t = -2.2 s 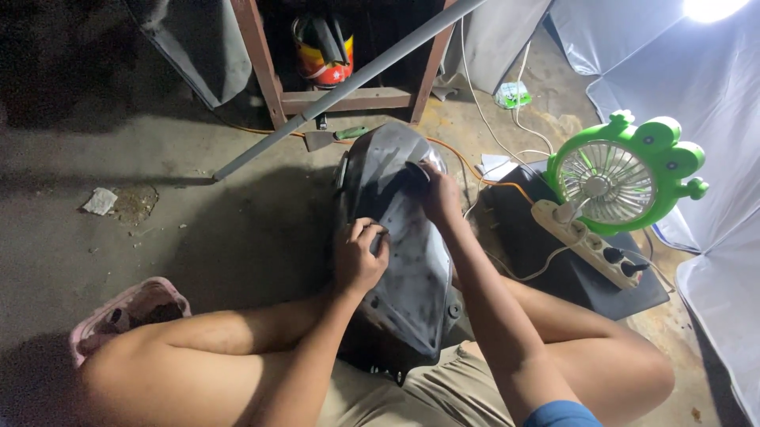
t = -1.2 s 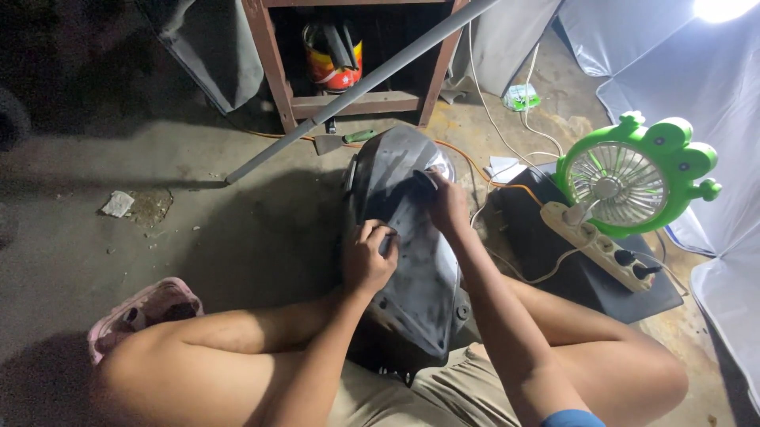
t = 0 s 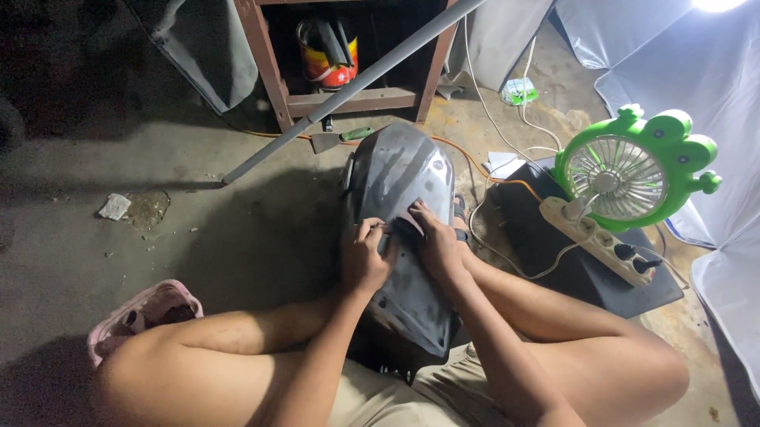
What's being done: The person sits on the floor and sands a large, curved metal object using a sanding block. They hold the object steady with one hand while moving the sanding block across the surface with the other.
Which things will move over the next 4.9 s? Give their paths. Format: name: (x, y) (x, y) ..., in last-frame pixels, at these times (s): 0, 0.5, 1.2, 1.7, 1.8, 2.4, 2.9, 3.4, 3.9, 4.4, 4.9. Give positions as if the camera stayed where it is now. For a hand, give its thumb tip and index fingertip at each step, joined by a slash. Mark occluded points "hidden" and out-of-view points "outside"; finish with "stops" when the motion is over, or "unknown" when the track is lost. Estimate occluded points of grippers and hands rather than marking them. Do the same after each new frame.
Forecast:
small dark sanding block: (410, 224) (410, 224) (422, 179) (420, 179) (413, 201) (405, 216) (407, 213) (410, 206) (412, 203) (415, 196) (415, 192)
right hand: (420, 232)/(410, 210) (419, 231)/(407, 207) (420, 197)/(419, 173) (424, 195)/(418, 172) (416, 215)/(413, 187) (405, 223)/(409, 205) (411, 226)/(410, 201) (409, 216)/(409, 193) (421, 215)/(418, 190) (422, 217)/(419, 186) (420, 211)/(417, 184)

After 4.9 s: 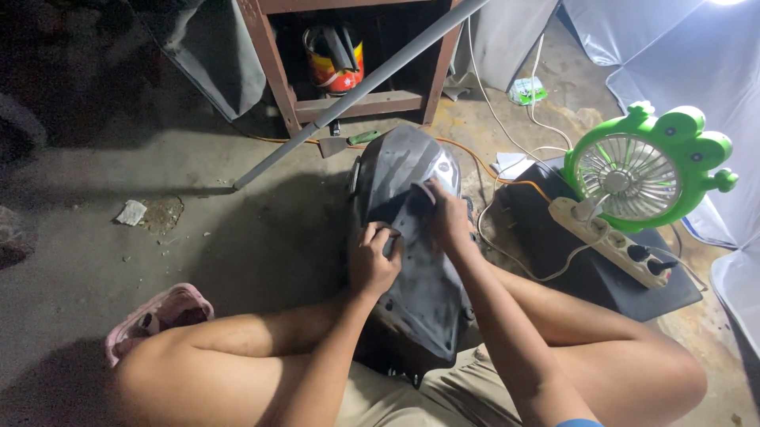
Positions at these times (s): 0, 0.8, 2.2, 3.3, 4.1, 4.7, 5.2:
small dark sanding block: (424, 193) (417, 223) (427, 199) (422, 199) (426, 185) (421, 195) (422, 201)
left hand: (400, 240)/(398, 240) (406, 240)/(398, 238) (375, 177)/(364, 180) (126, 67)/(124, 28) (198, 64)/(193, 57) (381, 196)/(370, 185) (377, 195)/(370, 191)
right hand: (429, 212)/(425, 185) (424, 228)/(419, 205) (431, 214)/(427, 189) (422, 211)/(424, 188) (433, 197)/(429, 178) (425, 205)/(424, 186) (430, 212)/(426, 189)

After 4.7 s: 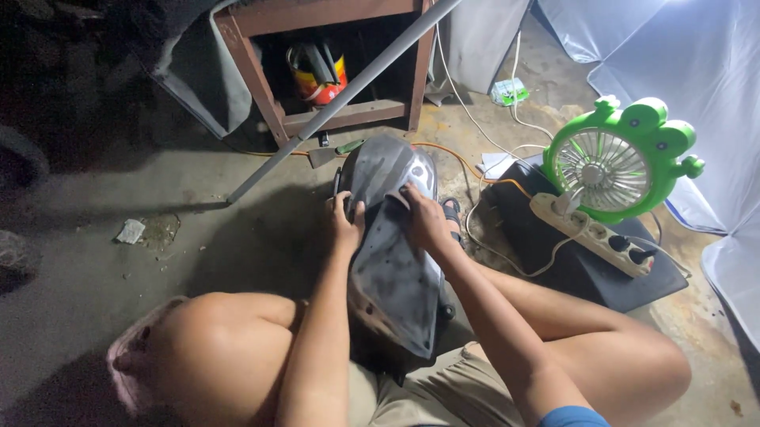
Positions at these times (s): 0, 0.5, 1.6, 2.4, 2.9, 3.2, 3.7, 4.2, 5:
small dark sanding block: (399, 202) (401, 207) (400, 206) (399, 216) (406, 218) (408, 199) (402, 202) (403, 198) (398, 222)
left hand: (361, 205)/(350, 195) (356, 204)/(350, 200) (365, 214)/(348, 201) (374, 213)/(352, 196) stops
right hand: (404, 211)/(402, 192) (410, 217)/(404, 195) (408, 215)/(402, 190) (414, 227)/(403, 197) (405, 231)/(403, 200) (412, 206)/(405, 186) (412, 213)/(405, 186) (407, 214)/(403, 185) (407, 234)/(402, 203)

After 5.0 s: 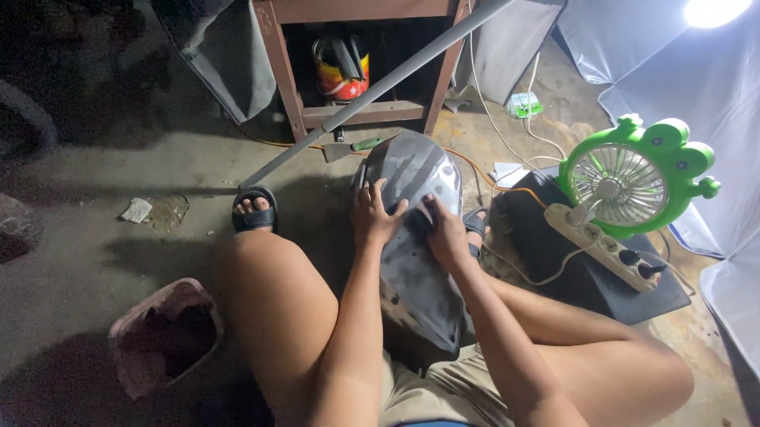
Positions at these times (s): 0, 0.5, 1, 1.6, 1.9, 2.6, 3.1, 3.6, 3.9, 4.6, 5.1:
small dark sanding block: (423, 213) (422, 207) (422, 204) (433, 185) (430, 208) (421, 195) (415, 199) (416, 191) (411, 198) (419, 189) (417, 208)
right hand: (430, 225)/(428, 195) (432, 229)/(430, 189) (432, 223)/(432, 183) (433, 199)/(428, 172) (430, 215)/(436, 183) (417, 206)/(425, 183) (425, 204)/(420, 189) (435, 201)/(428, 187) (424, 201)/(420, 190) (430, 194)/(429, 183) (431, 226)/(422, 192)

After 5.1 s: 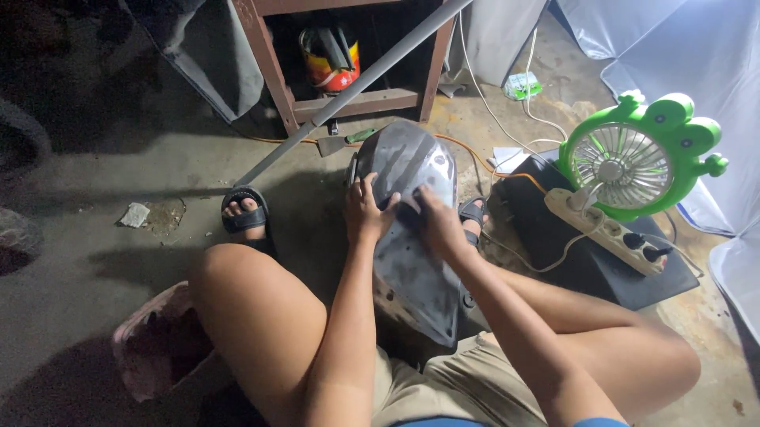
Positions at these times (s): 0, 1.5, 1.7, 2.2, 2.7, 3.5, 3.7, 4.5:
small dark sanding block: (412, 204) (420, 196) (424, 184) (426, 190) (420, 194) (425, 178) (418, 200) (420, 174)
right hand: (426, 221)/(416, 187) (429, 210)/(426, 179) (427, 199)/(424, 171) (428, 209)/(423, 177) (421, 211)/(421, 179) (429, 196)/(429, 164) (421, 209)/(422, 186) (426, 187)/(423, 168)

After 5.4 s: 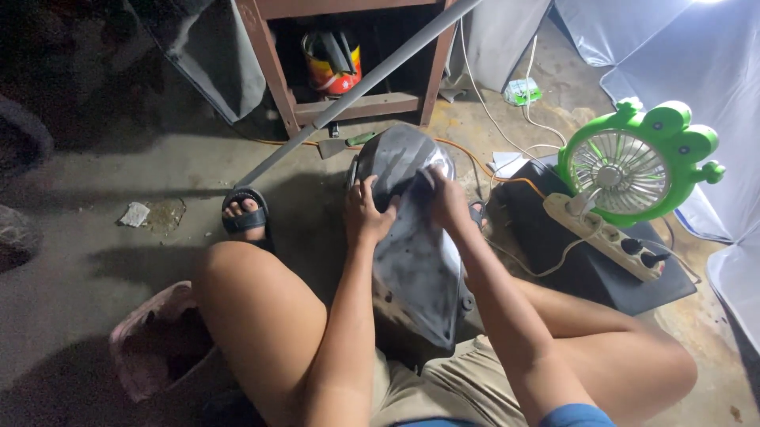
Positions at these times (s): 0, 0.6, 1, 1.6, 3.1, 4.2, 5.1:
small dark sanding block: (425, 179) (421, 184) (423, 175) (418, 188) (412, 195) (409, 219) (417, 190)
right hand: (434, 196)/(428, 166) (427, 203)/(423, 172) (427, 190)/(425, 165) (424, 206)/(423, 173) (418, 207)/(419, 171) (420, 232)/(416, 199) (423, 205)/(418, 175)

